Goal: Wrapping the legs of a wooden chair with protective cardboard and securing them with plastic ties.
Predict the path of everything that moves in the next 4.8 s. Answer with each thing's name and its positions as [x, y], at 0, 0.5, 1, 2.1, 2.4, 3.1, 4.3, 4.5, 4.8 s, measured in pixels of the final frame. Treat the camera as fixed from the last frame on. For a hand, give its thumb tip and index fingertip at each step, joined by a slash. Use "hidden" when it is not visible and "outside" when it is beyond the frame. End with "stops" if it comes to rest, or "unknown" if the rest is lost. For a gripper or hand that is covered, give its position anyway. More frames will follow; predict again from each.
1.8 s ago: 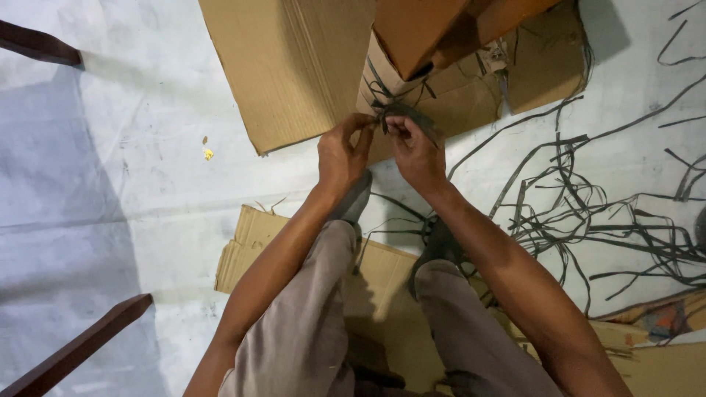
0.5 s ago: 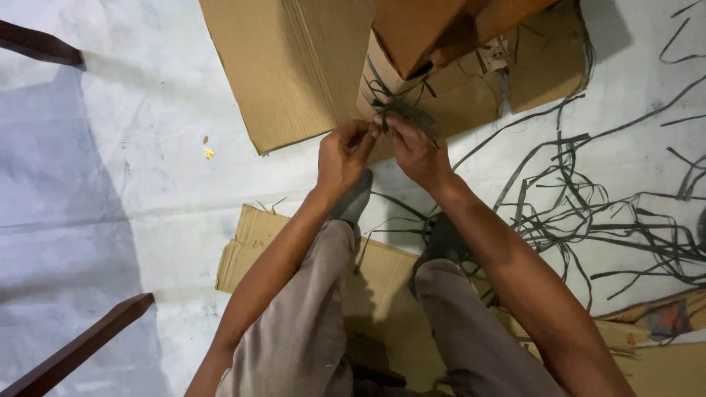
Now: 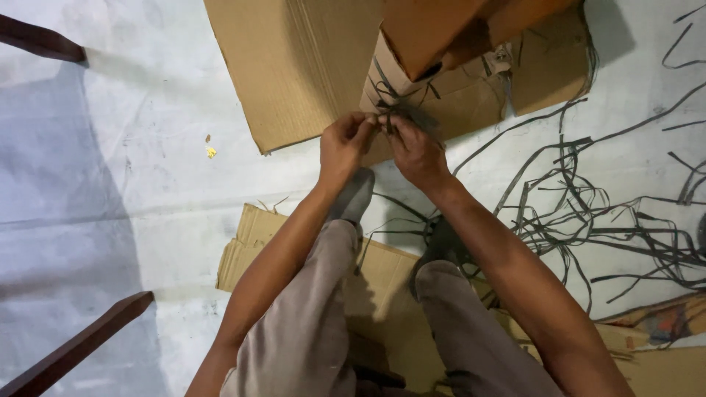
black plastic tie: [383, 118] [382, 117] [379, 115] [386, 116] [387, 115] [388, 115] [403, 116] stops
left hand: [370, 119]/[376, 122] [373, 121]/[378, 122] [375, 120]/[376, 122] [376, 125]/[375, 115] [377, 123]/[376, 115] [372, 117]/[371, 113] [416, 178]/[411, 175] [425, 195]/[423, 191] [441, 211]/[437, 206]
right hand: [388, 133]/[385, 121] [391, 130]/[392, 120] [389, 131]/[389, 122] [394, 130]/[387, 122] [395, 126]/[390, 119] [400, 128]/[398, 120] [427, 168]/[424, 166] [448, 179]/[445, 174] [514, 187]/[518, 181]

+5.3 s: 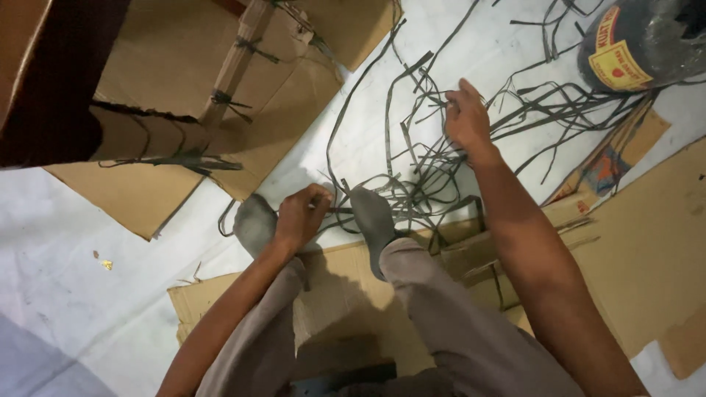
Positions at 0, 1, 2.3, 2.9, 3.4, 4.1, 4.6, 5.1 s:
black plastic tie: [447, 105] [345, 105] [277, 121] [257, 119] [227, 119] [224, 137] [251, 150] [252, 152]
left hand: [328, 197]/[327, 195] [308, 184]/[305, 181] [222, 109]/[224, 75] [224, 111]/[224, 82] [206, 120]/[207, 118] [226, 157]/[229, 158] [258, 155]/[259, 155] [261, 160]/[260, 157]
right hand: [452, 103]/[452, 93] [352, 115]/[345, 107] [260, 106]/[256, 109] [265, 121]/[260, 126] [263, 110]/[266, 110] [263, 154]/[269, 149] [260, 166]/[262, 163] [255, 161]/[254, 155]

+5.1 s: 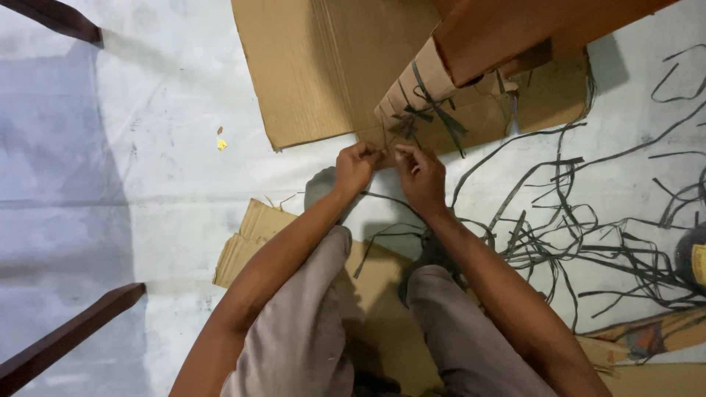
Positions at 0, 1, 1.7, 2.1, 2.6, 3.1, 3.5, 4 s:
black plastic tie: [386, 144] [386, 137] [390, 130] [392, 131] [392, 129] [394, 126] stops
left hand: [379, 154]/[378, 151] [377, 150]/[378, 143] [384, 131]/[388, 131] [385, 133]/[388, 132] [386, 139]/[388, 128] [385, 132]/[382, 125] [379, 123]/[379, 121] [382, 125]/[382, 121]
right hand: [396, 156]/[397, 149] [393, 144]/[390, 135] [394, 135]/[397, 137] [395, 134]/[400, 135] [395, 135]/[395, 132] [402, 134]/[402, 128] [418, 126]/[418, 122] [424, 121]/[425, 109]

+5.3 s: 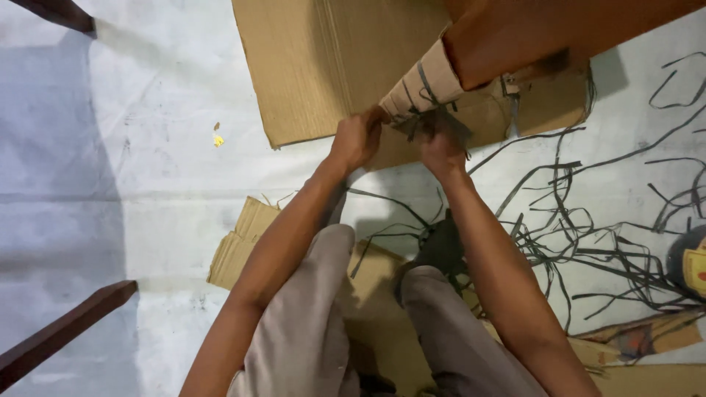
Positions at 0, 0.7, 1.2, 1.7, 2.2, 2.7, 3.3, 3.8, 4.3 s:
black plastic tie: [397, 122] [398, 139] [397, 139] stops
left hand: [377, 124]/[386, 115] [393, 146]/[398, 142] [393, 153]/[395, 144] [386, 152]/[385, 140] [373, 125]/[386, 132] [390, 131]/[390, 142] [390, 131]/[392, 140] [389, 135]/[382, 129] [389, 137]/[390, 131]
right hand: [425, 125]/[423, 110] [397, 155]/[394, 153] [399, 139]/[401, 141] [400, 140]/[400, 134] stops

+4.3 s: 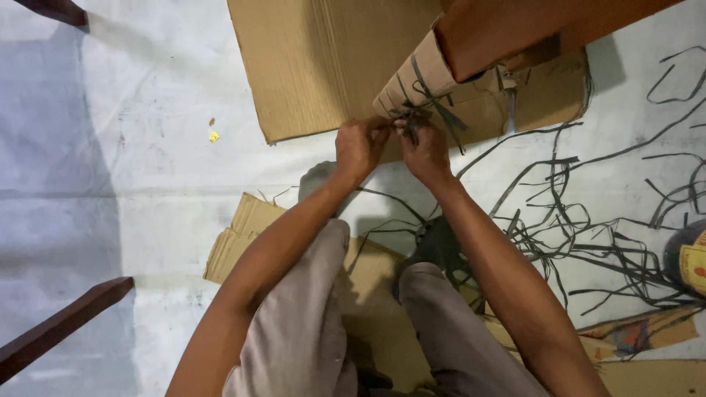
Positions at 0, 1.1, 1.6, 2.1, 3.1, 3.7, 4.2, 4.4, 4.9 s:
black plastic tie: [393, 122] [395, 123] [404, 108] stops
black plastic tie: hidden hidden hidden hidden [544, 156] [418, 166] [419, 161] [414, 155] [397, 136]
left hand: [387, 128]/[388, 122] [388, 124]/[381, 121] [408, 169]/[402, 171] [407, 178]/[408, 176] [414, 172]/[414, 171] [402, 143]/[408, 152] [389, 141]/[396, 151] [402, 153]/[407, 161] [358, 114]/[366, 124]
right hand: [399, 129]/[398, 124] [401, 138]/[402, 145] [426, 154]/[420, 162] [489, 181]/[484, 179] [536, 164]/[539, 163] [432, 179]/[426, 182] [454, 172]/[458, 163] [420, 161]/[421, 142] [440, 151]/[441, 157]

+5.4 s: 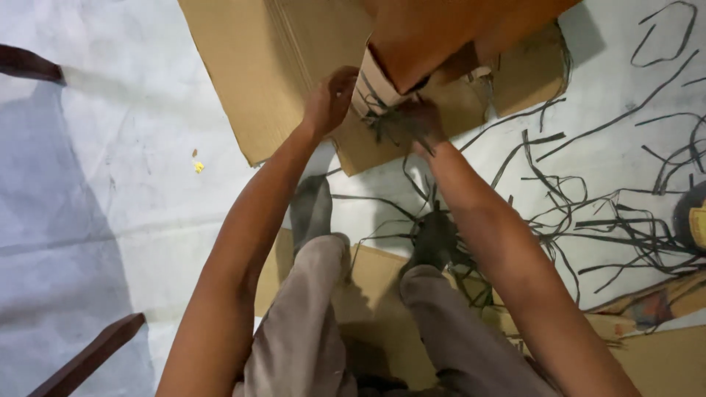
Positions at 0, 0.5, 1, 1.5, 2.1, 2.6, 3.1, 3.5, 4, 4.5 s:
black plastic tie: [359, 94] [354, 105] [350, 116] [360, 126] [363, 141] [368, 142] [364, 140] [358, 126] [370, 117] [371, 117]
left hand: [354, 83]/[359, 72] [356, 98]/[359, 97] [346, 117]/[341, 117] [358, 140]/[357, 142] [366, 144]/[368, 149] [368, 145]/[367, 146] [358, 148]/[362, 141] [355, 127]/[355, 120] [355, 108]/[374, 115] [357, 138]/[368, 117]
right hand: [396, 103]/[393, 96] [398, 103]/[396, 89] [400, 116]/[403, 122] [390, 150]/[393, 147] [361, 165]/[361, 161] [368, 133]/[368, 122] [372, 135]/[369, 127] [368, 134]/[363, 125] [378, 122]/[379, 124] [379, 123]/[381, 125]

